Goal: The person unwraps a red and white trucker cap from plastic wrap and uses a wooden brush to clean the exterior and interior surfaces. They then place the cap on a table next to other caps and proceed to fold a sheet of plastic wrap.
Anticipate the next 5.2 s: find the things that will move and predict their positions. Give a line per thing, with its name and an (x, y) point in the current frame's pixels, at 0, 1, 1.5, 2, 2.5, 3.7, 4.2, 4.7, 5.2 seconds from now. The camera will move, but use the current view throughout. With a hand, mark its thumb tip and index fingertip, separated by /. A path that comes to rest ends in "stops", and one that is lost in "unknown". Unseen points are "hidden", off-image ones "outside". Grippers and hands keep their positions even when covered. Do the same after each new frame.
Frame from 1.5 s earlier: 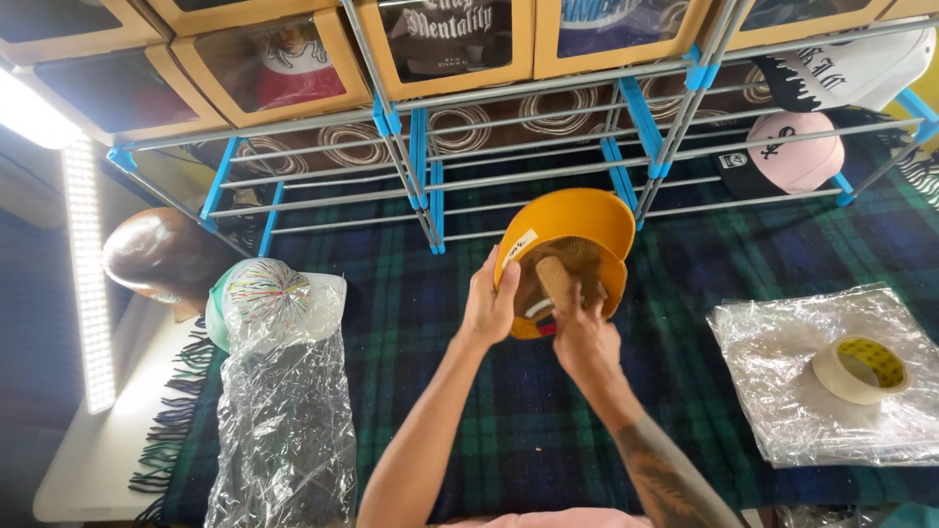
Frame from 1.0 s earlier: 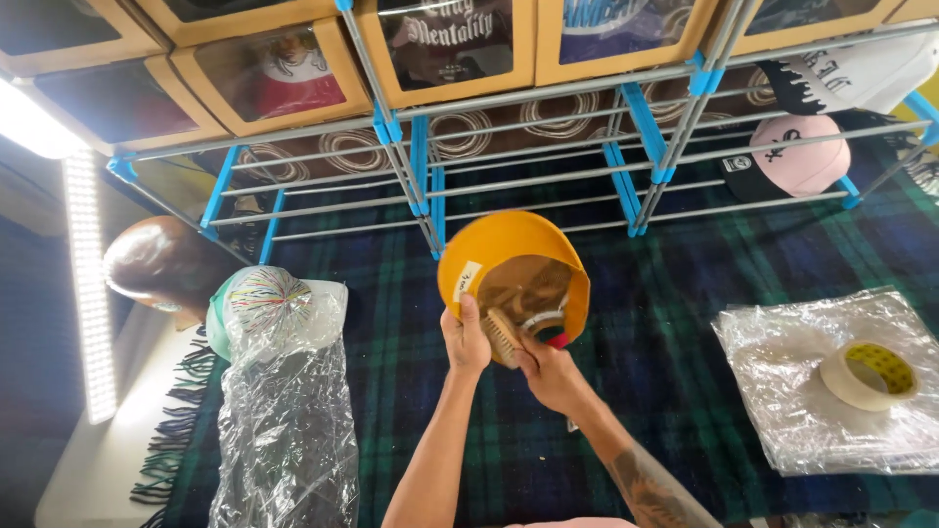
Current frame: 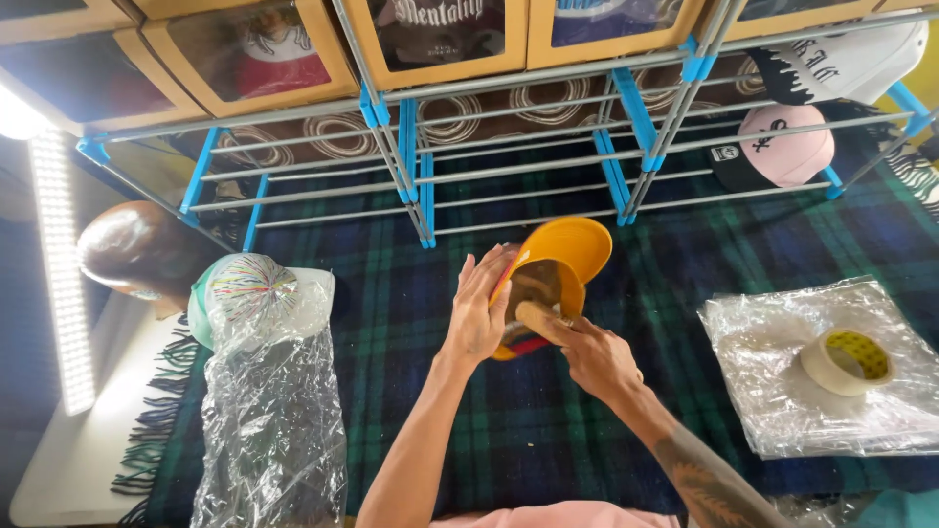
red and white trucker cap with yellow underside: (546, 285) (525, 285) (520, 306) (528, 287) (553, 307) (499, 289) (497, 291) (498, 292) (518, 310)
wooden brush: (549, 327) (547, 312) (566, 320) (526, 322) (506, 298) (585, 314) (653, 335) (652, 339) (638, 352)
left hand: (508, 281)/(517, 254) (477, 299)/(481, 281) (481, 322)/(494, 313) (480, 298)/(497, 294) (484, 289)/(498, 269) (444, 288)/(453, 271) (442, 291)/(447, 269) (451, 296)/(447, 269) (427, 310)/(469, 281)
right hand: (565, 348)/(541, 319) (544, 314)/(545, 300) (562, 294)/(553, 293) (518, 361)/(526, 356) (506, 321)/(514, 281) (581, 329)/(583, 307) (649, 358)/(658, 334) (638, 343)/(654, 332) (546, 289)/(550, 294)

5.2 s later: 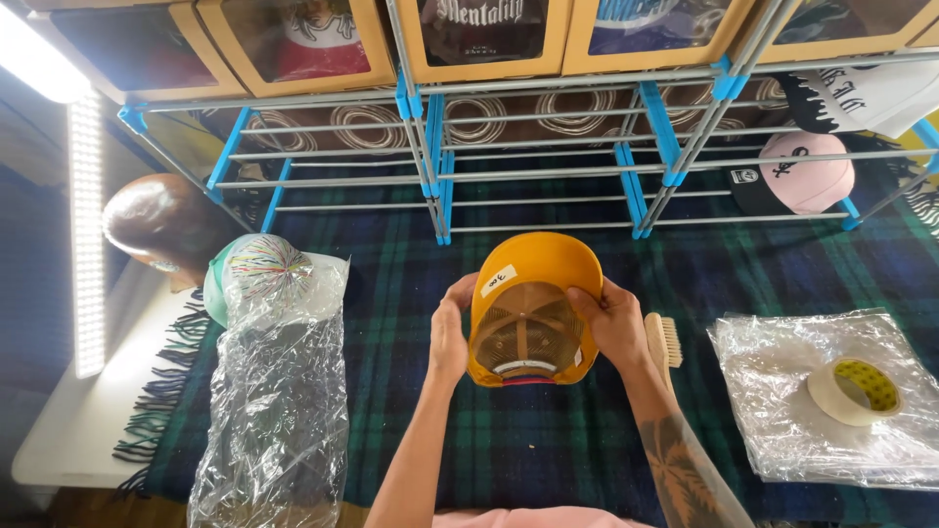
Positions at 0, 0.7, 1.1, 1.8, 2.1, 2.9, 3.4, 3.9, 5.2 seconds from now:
red and white trucker cap with yellow underside: (534, 308) (542, 300) (535, 289) (522, 285) (529, 277) (536, 337) (524, 311) (564, 296) (463, 253)
left hand: (446, 300)/(488, 276) (525, 392)/(543, 381) (524, 302)/(533, 300) (533, 321)/(531, 325) (492, 311)/(504, 287) (482, 306)/(505, 305) (472, 287)/(473, 283) (483, 288)/(456, 282) (448, 292)/(453, 268)
right hand: (562, 291)/(566, 295) (573, 268)/(579, 282) (563, 282)/(570, 292) (562, 287)/(567, 303) (566, 296)/(564, 299) (603, 298)/(580, 305) (594, 313)/(590, 296) (585, 278)/(596, 301) (620, 264)/(575, 270)

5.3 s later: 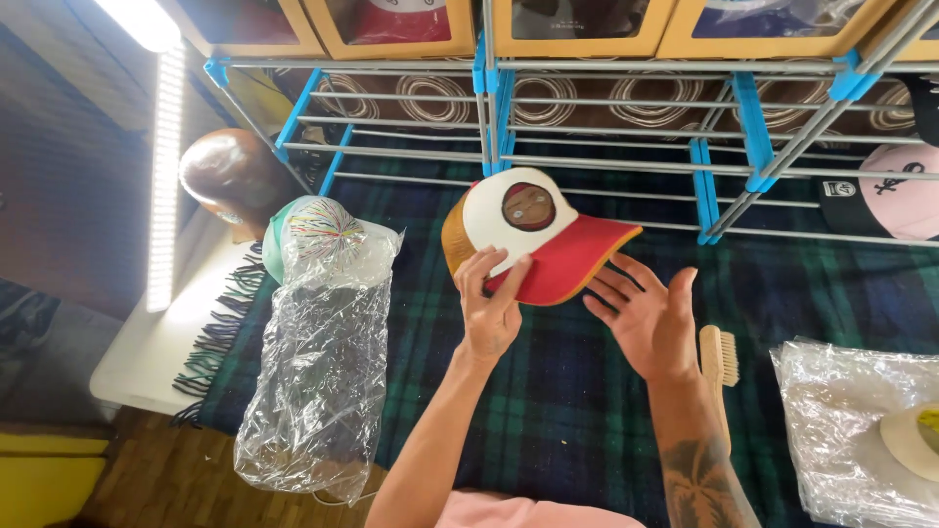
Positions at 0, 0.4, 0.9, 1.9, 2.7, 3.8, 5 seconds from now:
red and white trucker cap with yellow underside: (531, 235) (526, 274) (483, 242) (393, 232) (349, 244) stops
clear plastic wrap sheet: (318, 359) (318, 359) (318, 359) (318, 359) (318, 359) (542, 356) (565, 316)
left hand: (513, 280)/(531, 260) (495, 306)/(486, 279) (398, 356)/(315, 335) (406, 255)/(398, 249) (367, 266)/(351, 286) (469, 304)/(464, 312) (488, 370)/(492, 378)
right hand: (700, 270)/(611, 254) (579, 299)/(577, 292) (543, 265)/(538, 256) (455, 231)/(455, 231) (396, 244)/(421, 245) (553, 228)/(566, 251) (654, 389)/(668, 426)

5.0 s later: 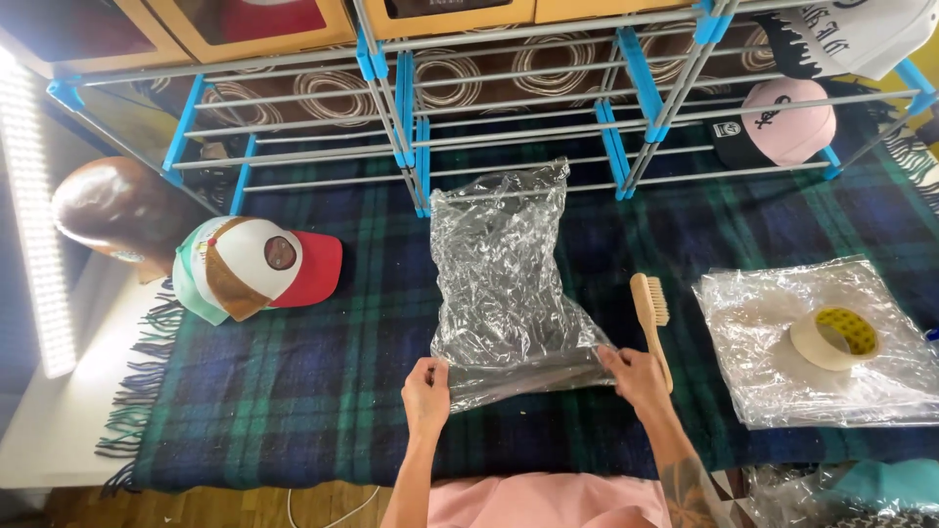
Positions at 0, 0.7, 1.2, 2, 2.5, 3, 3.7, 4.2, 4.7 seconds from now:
clear plastic wrap sheet: (506, 293) (538, 332) (528, 332) (519, 332) (539, 327) (548, 346) (536, 349) (514, 331) (528, 339)
left hand: (442, 362)/(448, 369) (472, 393)/(471, 387) (465, 407)/(461, 395) (443, 330)/(430, 320) (566, 215)/(564, 223) (528, 187)/(529, 177) (463, 226)/(467, 245) (470, 310)/(428, 309) (461, 424)/(451, 407)
right hand: (601, 346)/(619, 378) (522, 241)/(525, 242) (472, 221)/(482, 229) (579, 278)/(601, 262) (612, 419)/(610, 422) unknown

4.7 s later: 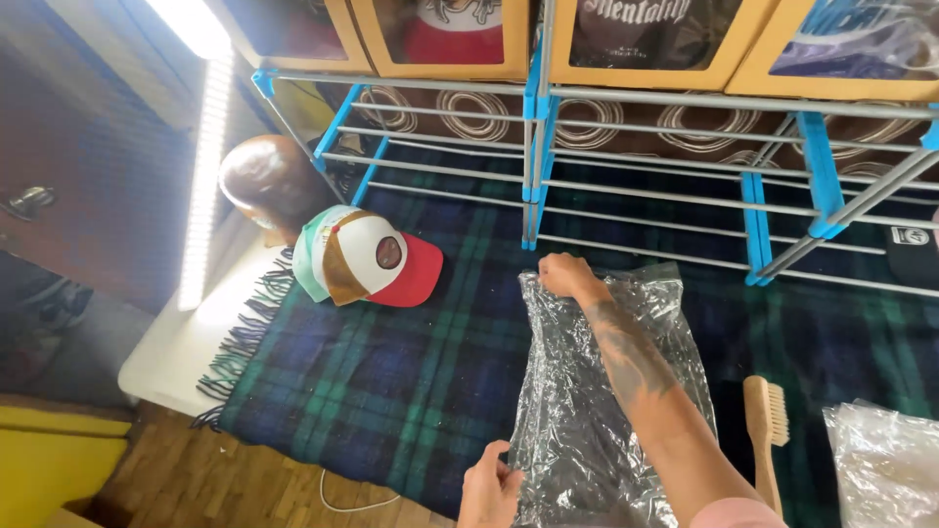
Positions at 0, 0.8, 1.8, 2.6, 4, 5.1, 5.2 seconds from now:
clear plastic wrap sheet: (605, 403) (599, 407) (589, 397) stops
left hand: (515, 471)/(508, 449) (496, 472)/(505, 473) (556, 340)/(542, 314) (684, 271)/(677, 285) (555, 318)/(546, 291) (522, 368)/(518, 337) (503, 383)/(514, 355)
right hand: (544, 271)/(544, 280) (543, 265)/(551, 277) (631, 350)/(651, 326) (572, 487)/(599, 441) (625, 319)/(645, 296) (634, 379)/(655, 348) (655, 389)/(661, 357)

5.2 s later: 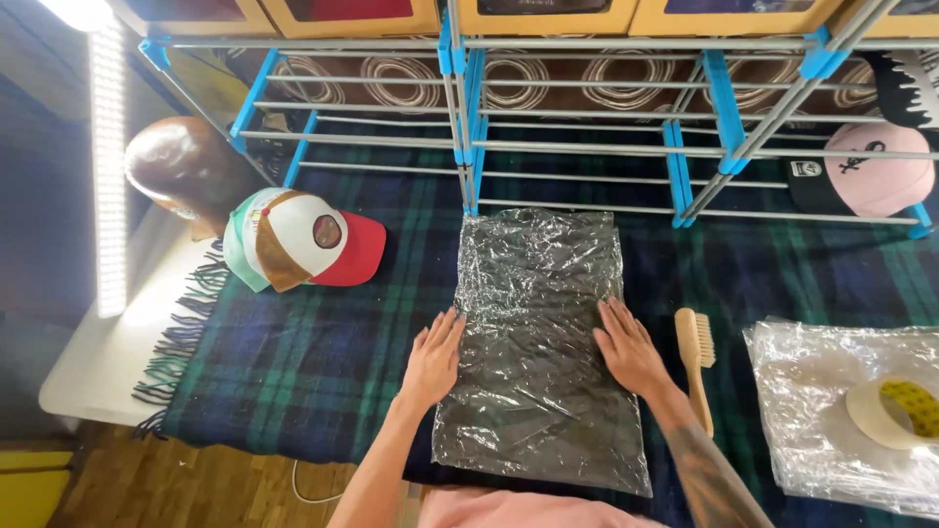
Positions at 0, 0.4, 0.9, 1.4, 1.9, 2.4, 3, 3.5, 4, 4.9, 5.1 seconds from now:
clear plastic wrap sheet: (540, 346) (540, 343) (539, 339) (547, 319) (540, 330) (541, 331) (535, 333) (537, 332) (537, 338) (538, 352) (569, 311)
left hand: (454, 348)/(462, 320) (435, 390)/(462, 370) (457, 364)/(461, 357) (466, 364)/(471, 369) (457, 373)/(448, 338) (532, 329)/(509, 292) (528, 326)/(505, 289) (531, 324)/(506, 289) (524, 362)/(504, 325) (471, 349)/(469, 351) (498, 309)/(500, 301)
right hand: (596, 333)/(600, 303) (642, 409)/(616, 387) (641, 384)/(631, 384) (637, 340)/(624, 372) (624, 345)/(631, 363) (559, 318)/(582, 291) (538, 303)/(560, 280) (573, 304)/(598, 281) (553, 359)/(572, 326) (602, 340)/(625, 339) (643, 313)/(658, 310)

